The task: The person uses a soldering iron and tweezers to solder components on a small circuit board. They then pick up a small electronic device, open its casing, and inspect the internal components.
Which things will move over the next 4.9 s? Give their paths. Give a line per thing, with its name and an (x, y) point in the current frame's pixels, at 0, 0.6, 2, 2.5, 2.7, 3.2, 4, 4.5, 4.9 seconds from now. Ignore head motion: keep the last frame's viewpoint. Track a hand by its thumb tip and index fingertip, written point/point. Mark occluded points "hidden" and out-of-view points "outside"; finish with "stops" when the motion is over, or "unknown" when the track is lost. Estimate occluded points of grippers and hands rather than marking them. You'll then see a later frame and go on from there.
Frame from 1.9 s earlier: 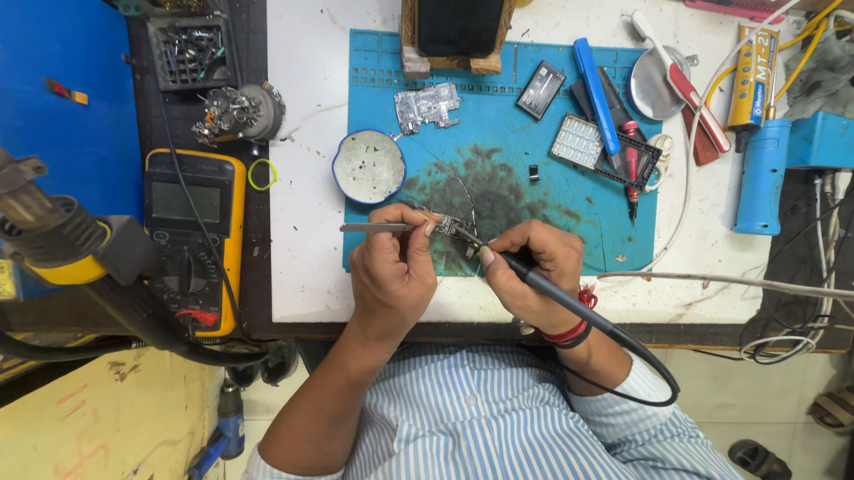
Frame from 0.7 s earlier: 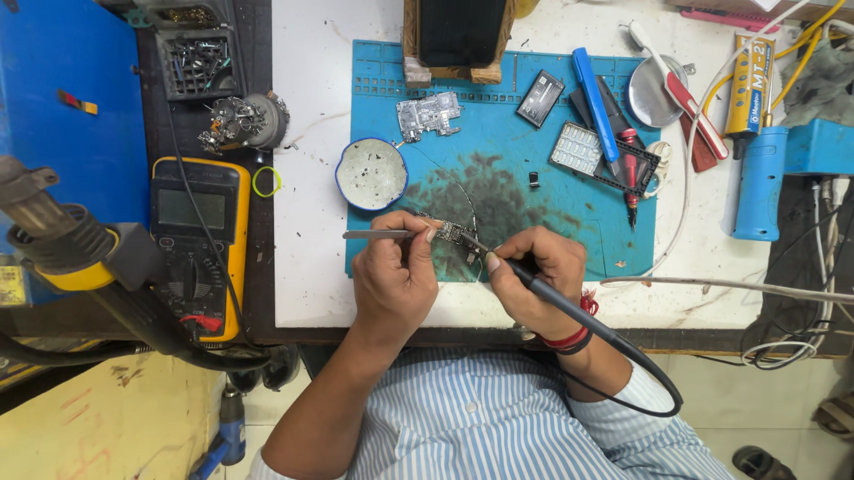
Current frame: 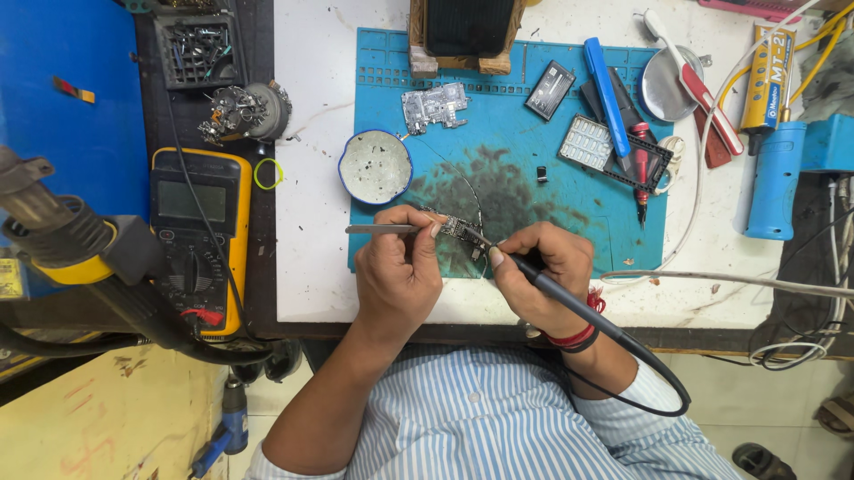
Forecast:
black soldering iron: (543, 281) (541, 282) (515, 288) (501, 287) (506, 288) (522, 296) (534, 280) (539, 279) (549, 273)
metal tweezers: (388, 229) (388, 230) (384, 231) (371, 240) (378, 236) (363, 238) (388, 255) (388, 290) (381, 259)
left hand: (435, 223)/(421, 219) (434, 225)/(419, 218) (424, 219)/(409, 215) (412, 229)/(397, 222) (422, 234)/(410, 228) (410, 233)/(401, 223) (423, 234)/(415, 208) (413, 255)/(399, 216) (416, 241)/(419, 225)
right hand: (497, 250)/(509, 250) (495, 250)/(506, 248) (472, 247)/(477, 230) (467, 255)/(466, 230) (469, 259)/(466, 235) (475, 272)/(475, 239) (491, 243)/(501, 226) (493, 245)/(497, 231) (494, 246)/(502, 238)

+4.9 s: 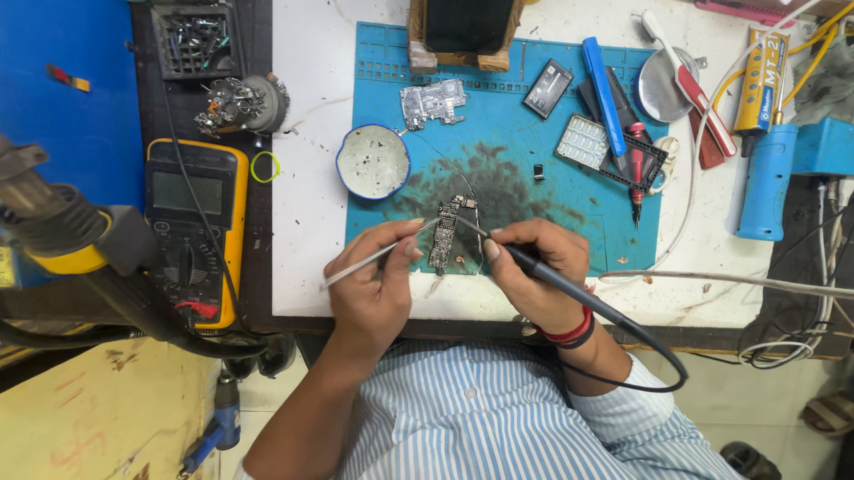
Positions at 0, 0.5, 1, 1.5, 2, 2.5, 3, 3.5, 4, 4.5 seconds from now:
metal tweezers: (376, 255) (388, 246) (385, 244) (386, 241) (387, 240) (384, 238) (383, 237) (380, 238) stops

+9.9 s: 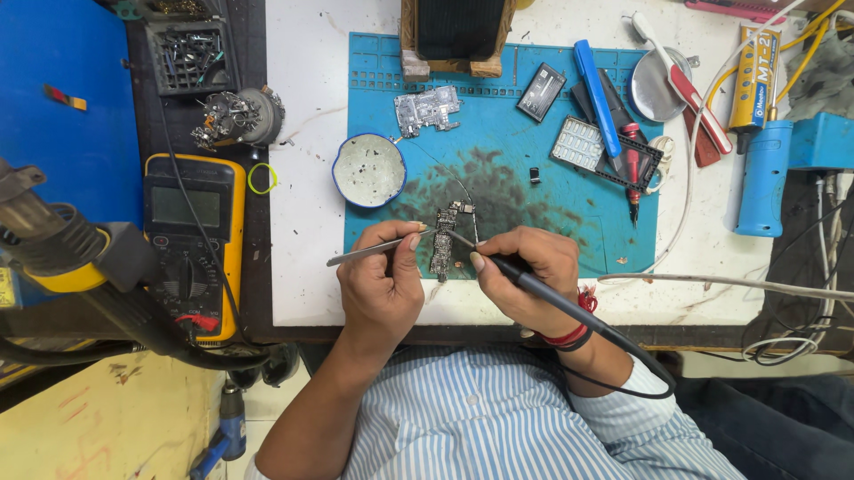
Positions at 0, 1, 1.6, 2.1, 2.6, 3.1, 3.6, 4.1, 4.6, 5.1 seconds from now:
black soldering iron: (528, 281) (528, 282) (526, 280) (526, 281) (524, 279) (529, 277) (532, 272) (484, 263) (493, 269) (520, 276)
small circuit board: (442, 241) (442, 241) (442, 241) (442, 241) (442, 241) (442, 241) (442, 241) (448, 239) (451, 225) (454, 234)
right hand: (478, 257)/(485, 250) (477, 258)/(487, 253) (477, 256)/(485, 249) (475, 257)/(482, 250) (472, 256)/(479, 246) (480, 248)/(488, 243) (487, 234)/(489, 217) (432, 278)/(471, 208) (469, 256)/(477, 217) (489, 245)/(499, 219)

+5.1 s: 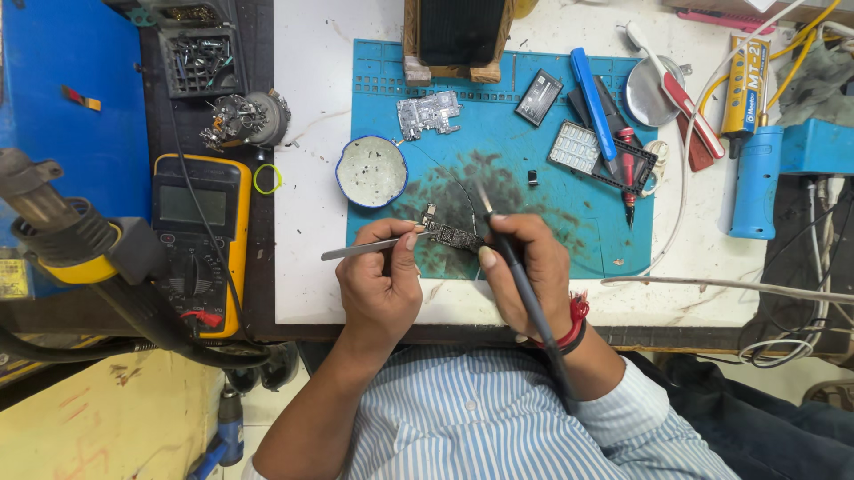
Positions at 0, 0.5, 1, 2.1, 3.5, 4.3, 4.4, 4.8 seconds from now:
right hand: (488, 247)/(499, 221) (475, 263)/(487, 258) stops

